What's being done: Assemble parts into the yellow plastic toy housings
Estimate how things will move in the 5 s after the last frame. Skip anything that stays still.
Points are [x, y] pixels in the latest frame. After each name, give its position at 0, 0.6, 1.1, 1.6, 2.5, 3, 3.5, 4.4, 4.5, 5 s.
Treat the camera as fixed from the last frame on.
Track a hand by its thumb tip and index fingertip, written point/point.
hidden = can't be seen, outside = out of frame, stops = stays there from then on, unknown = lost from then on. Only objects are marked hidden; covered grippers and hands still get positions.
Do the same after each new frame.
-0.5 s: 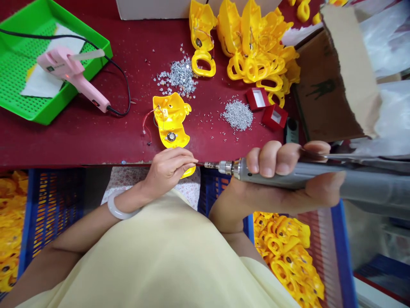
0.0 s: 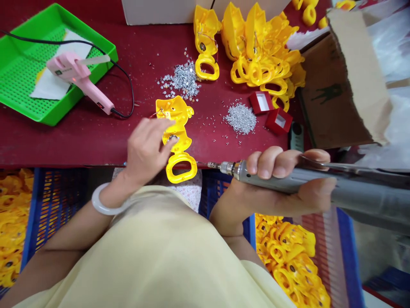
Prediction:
gray electric screwdriver: hidden hidden [303, 126] [287, 108] [289, 61] [272, 62] [235, 53] [344, 157] [341, 154] [352, 170]
left hand: [178, 141]/[177, 127] [172, 108]/[162, 112] [174, 113]/[169, 114] [181, 117]/[173, 119] [178, 117]/[174, 124] [179, 116]/[174, 124] [174, 116]/[171, 124] [156, 114]/[155, 116] [151, 119]/[150, 118] [156, 130]/[159, 127]
right hand: [322, 180]/[317, 158] [298, 160]/[299, 142] [285, 148]/[288, 132] [284, 134]/[286, 118] [214, 63]/[211, 63] [204, 68]/[206, 68] [158, 82]/[160, 73] [294, 149]/[302, 144] [290, 151]/[307, 147] [196, 159]/[196, 155]

